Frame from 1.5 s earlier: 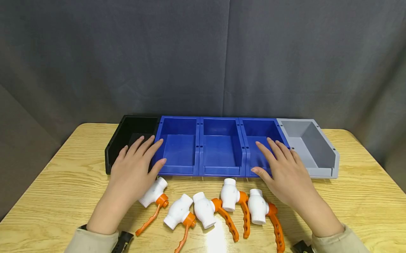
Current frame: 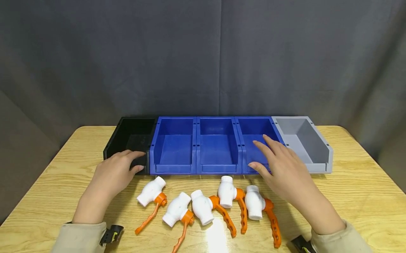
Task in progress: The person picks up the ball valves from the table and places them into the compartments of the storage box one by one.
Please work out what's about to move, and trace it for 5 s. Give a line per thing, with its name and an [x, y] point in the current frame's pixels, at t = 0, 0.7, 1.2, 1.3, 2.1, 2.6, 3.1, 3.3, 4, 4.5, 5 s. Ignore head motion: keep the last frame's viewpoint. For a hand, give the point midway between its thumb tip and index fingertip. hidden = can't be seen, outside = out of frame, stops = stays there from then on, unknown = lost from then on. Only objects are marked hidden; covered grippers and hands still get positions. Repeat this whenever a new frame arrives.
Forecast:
white ball valve with orange handle: [259, 204] [259, 204] [259, 204] [259, 204] [255, 204] [255, 204] [259, 202] [264, 199] [279, 181] [292, 170] [302, 161]
right hand: [249, 151] [251, 167] [246, 183] [244, 187] [244, 203] [246, 202] [249, 198] [253, 194] [267, 177] [278, 167] [290, 159]

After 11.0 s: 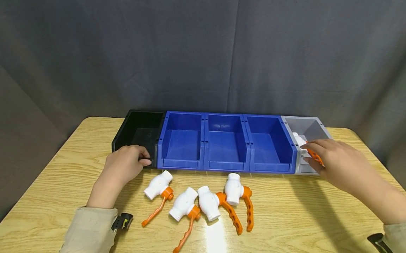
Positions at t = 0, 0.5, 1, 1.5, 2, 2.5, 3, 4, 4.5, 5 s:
right hand: [300, 154] [286, 163] [273, 172] [266, 176] [266, 177] [252, 179] [242, 181] [228, 190] stops

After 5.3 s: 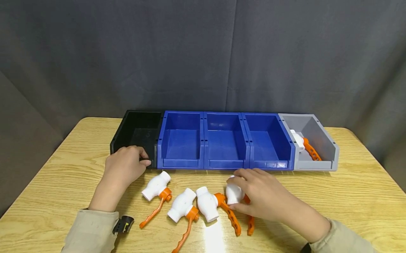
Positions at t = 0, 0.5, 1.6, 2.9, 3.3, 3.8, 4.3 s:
white ball valve with orange handle: [238, 193] [240, 193] [256, 189] [272, 157] [273, 150] [272, 143] [272, 135]
right hand: [229, 192] [231, 191] [246, 187] [262, 158] [263, 152] [262, 146] [262, 139]

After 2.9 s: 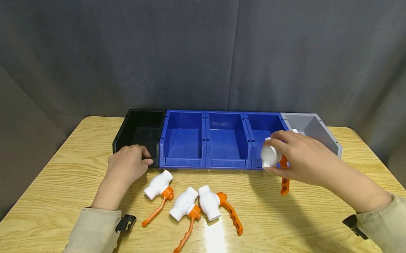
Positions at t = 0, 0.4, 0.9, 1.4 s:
white ball valve with orange handle: [274, 156] [275, 150] [274, 142] [274, 134]
right hand: [264, 157] [265, 151] [264, 145] [265, 138]

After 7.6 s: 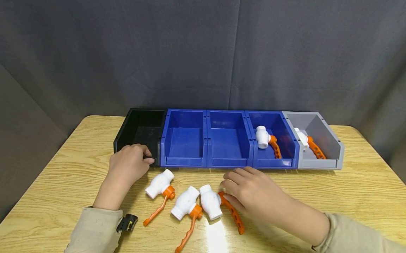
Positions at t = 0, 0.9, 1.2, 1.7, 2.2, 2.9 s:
right hand: [223, 188] [208, 197] [205, 200] stops

